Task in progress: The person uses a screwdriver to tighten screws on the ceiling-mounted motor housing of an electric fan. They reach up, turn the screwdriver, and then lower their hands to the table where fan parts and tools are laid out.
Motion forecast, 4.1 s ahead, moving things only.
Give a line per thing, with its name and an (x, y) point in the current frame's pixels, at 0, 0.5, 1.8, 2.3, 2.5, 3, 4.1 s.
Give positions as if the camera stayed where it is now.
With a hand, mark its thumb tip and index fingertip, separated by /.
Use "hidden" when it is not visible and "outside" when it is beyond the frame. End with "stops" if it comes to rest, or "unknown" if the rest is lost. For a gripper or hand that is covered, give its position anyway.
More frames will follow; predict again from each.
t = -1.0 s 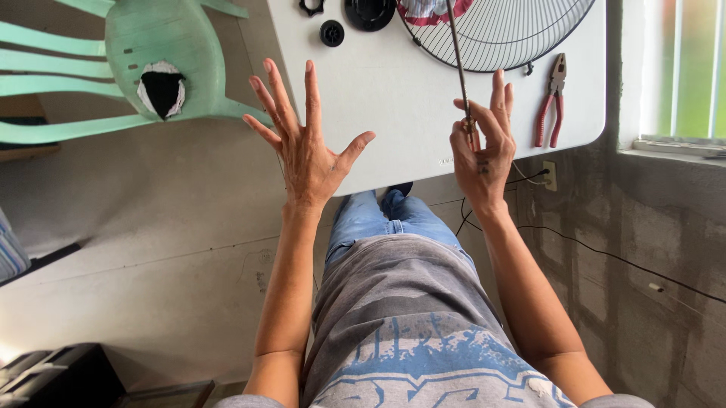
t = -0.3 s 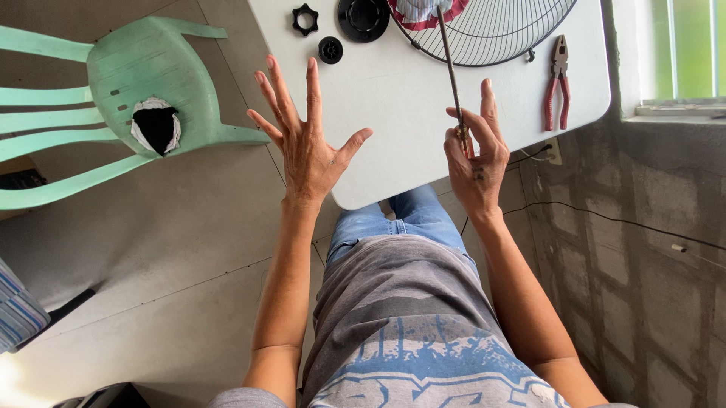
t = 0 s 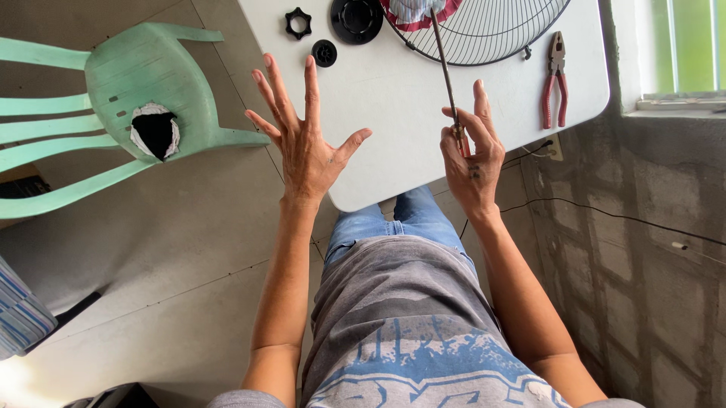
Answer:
long screwdriver with red handle: (449, 86) (442, 73) (399, 80) (395, 85) (398, 89) (396, 93) (405, 94)
round striped cloth with red ruffled edge: (420, 8) (420, 8) (420, 8) (420, 8) (420, 8) outside (326, 109)
left hand: (379, 135)/(310, 63) (377, 129)/(310, 60) (371, 102)/(354, 73) (373, 46)/(364, 19) (373, 46)/(364, 17) (355, 16)/(352, 7) (348, 143)/(340, 130)
right hand: (450, 130)/(445, 112) (443, 119)/(438, 100) (406, 109)/(413, 107) (412, 109)/(413, 101) (416, 112)/(416, 98) (415, 116)/(415, 103) (407, 111)/(417, 92)

